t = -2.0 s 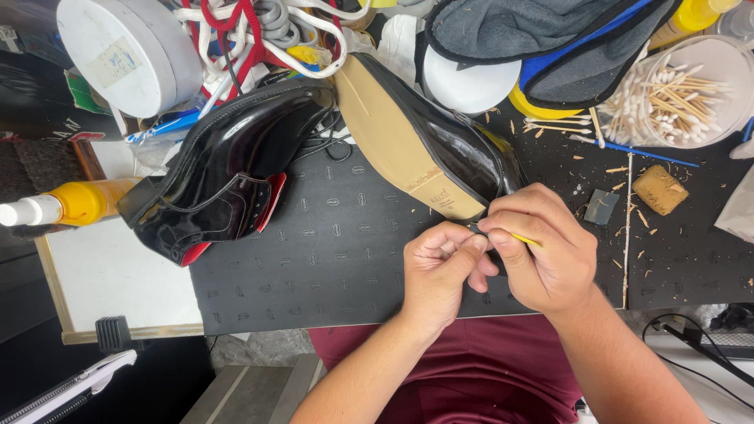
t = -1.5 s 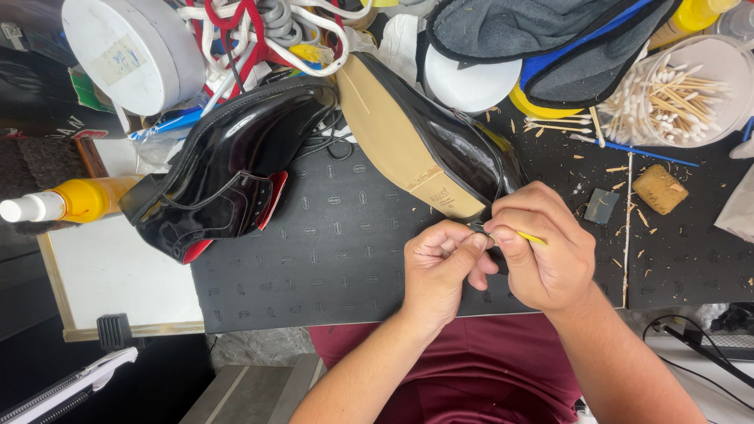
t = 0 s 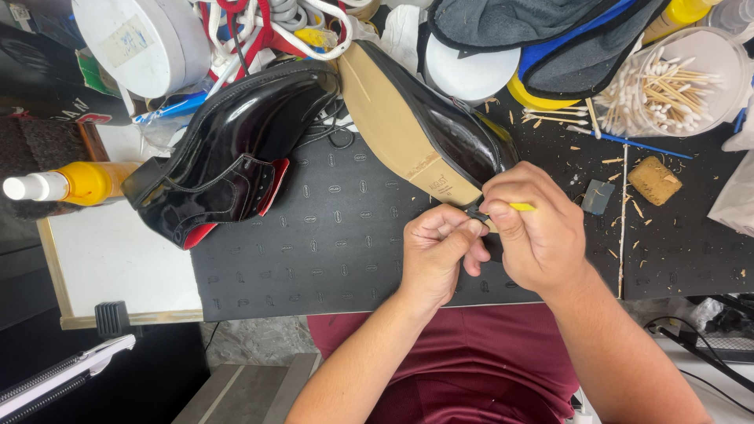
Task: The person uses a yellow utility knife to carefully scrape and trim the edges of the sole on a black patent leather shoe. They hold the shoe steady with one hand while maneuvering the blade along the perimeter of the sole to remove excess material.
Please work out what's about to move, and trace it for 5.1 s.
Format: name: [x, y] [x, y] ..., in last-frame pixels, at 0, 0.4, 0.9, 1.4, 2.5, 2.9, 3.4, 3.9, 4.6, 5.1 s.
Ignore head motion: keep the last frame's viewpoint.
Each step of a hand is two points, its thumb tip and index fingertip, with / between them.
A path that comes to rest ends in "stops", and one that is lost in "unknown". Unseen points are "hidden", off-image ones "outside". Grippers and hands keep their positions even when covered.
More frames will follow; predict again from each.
black patent leather shoe: [431, 141] [432, 140] [431, 140] [431, 140] [431, 141] [432, 142] [438, 146] [453, 148] [446, 154] [447, 156]
yellow utility knife: [516, 207] [527, 207] [525, 207] [520, 211] [535, 215] [522, 217] [575, 198] [574, 206] [543, 242] [549, 236]
left hand: [475, 223]/[477, 229] [475, 223]/[477, 229] [476, 223]/[477, 229] [474, 223]/[475, 229] [471, 223]/[471, 229] [474, 223]/[475, 229] [454, 206]/[455, 191] [465, 223]/[470, 208] [457, 230]/[456, 224] [453, 232]/[453, 220]
right hand: [490, 201]/[490, 202] [502, 198]/[500, 198] [501, 198]/[499, 199] [493, 203]/[495, 200] [515, 202]/[507, 202] [497, 206]/[497, 204] [587, 201]/[558, 188] [548, 195]/[538, 171] [511, 222]/[512, 197] [519, 218]/[517, 192]

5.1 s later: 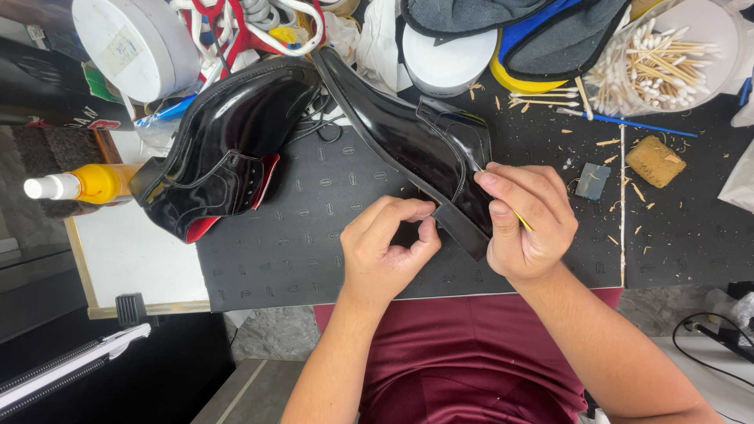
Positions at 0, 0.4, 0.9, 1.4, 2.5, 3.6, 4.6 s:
black patent leather shoe: [418, 143] [421, 139] [427, 131] [426, 127] [422, 127] stops
yellow utility knife: [518, 217] [514, 222] [550, 170] [550, 169] [527, 189] [519, 190] [520, 184]
left hand: [431, 218]/[427, 205] [434, 213]/[419, 210] [453, 208]/[448, 195] [462, 207]/[455, 197] [457, 204]/[447, 196] [457, 214]/[442, 209] [458, 211]/[449, 199]
right hand: [488, 200]/[487, 174] [484, 200]/[483, 177] [533, 161]/[519, 146] [532, 161]/[519, 146] [507, 185]/[495, 177] [523, 192]/[494, 186] [519, 184]/[494, 179]

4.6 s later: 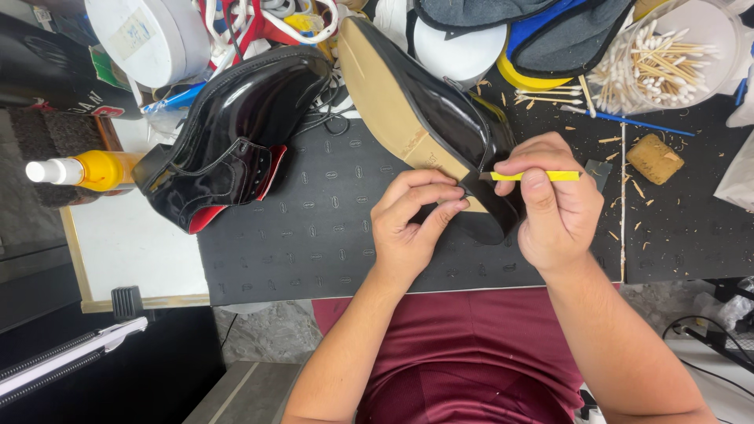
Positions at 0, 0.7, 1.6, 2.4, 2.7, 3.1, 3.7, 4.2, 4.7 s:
yellow utility knife: [530, 175] [500, 172] [509, 176] [497, 184] [509, 185] [496, 190] stops
left hand: [465, 204]/[457, 192] [471, 204]/[460, 193] [458, 189]/[473, 205] [466, 202]/[472, 217] stops
right hand: [530, 175]/[504, 171] [472, 171]/[469, 176] [483, 174]/[477, 175] [468, 180]/[472, 185] [479, 178]/[481, 185] [465, 186]/[473, 189] [463, 187]/[468, 186] [466, 184]/[471, 190] [464, 183]/[466, 185]

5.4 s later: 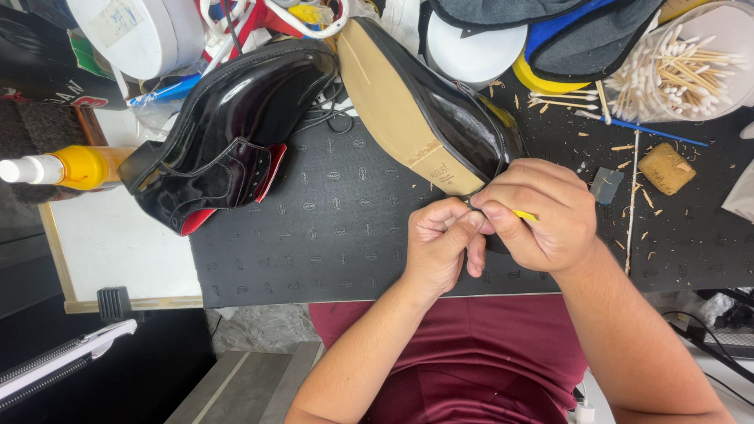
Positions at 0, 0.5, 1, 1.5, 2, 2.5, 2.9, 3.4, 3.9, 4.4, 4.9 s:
yellow utility knife: [520, 214] [525, 209] [550, 198] [509, 197] [528, 196] [523, 201] [537, 197] [525, 203] [540, 202] [542, 203] [534, 208]
right hand: [480, 200]/[482, 199] [487, 197]/[491, 203] [521, 196]/[511, 199] [476, 199]/[486, 197] [494, 197]/[499, 201] [491, 203]/[496, 201] [504, 197]/[505, 200] [491, 201]/[498, 203] [506, 200]/[503, 200] [511, 204]/[512, 206] [506, 213]/[497, 203]

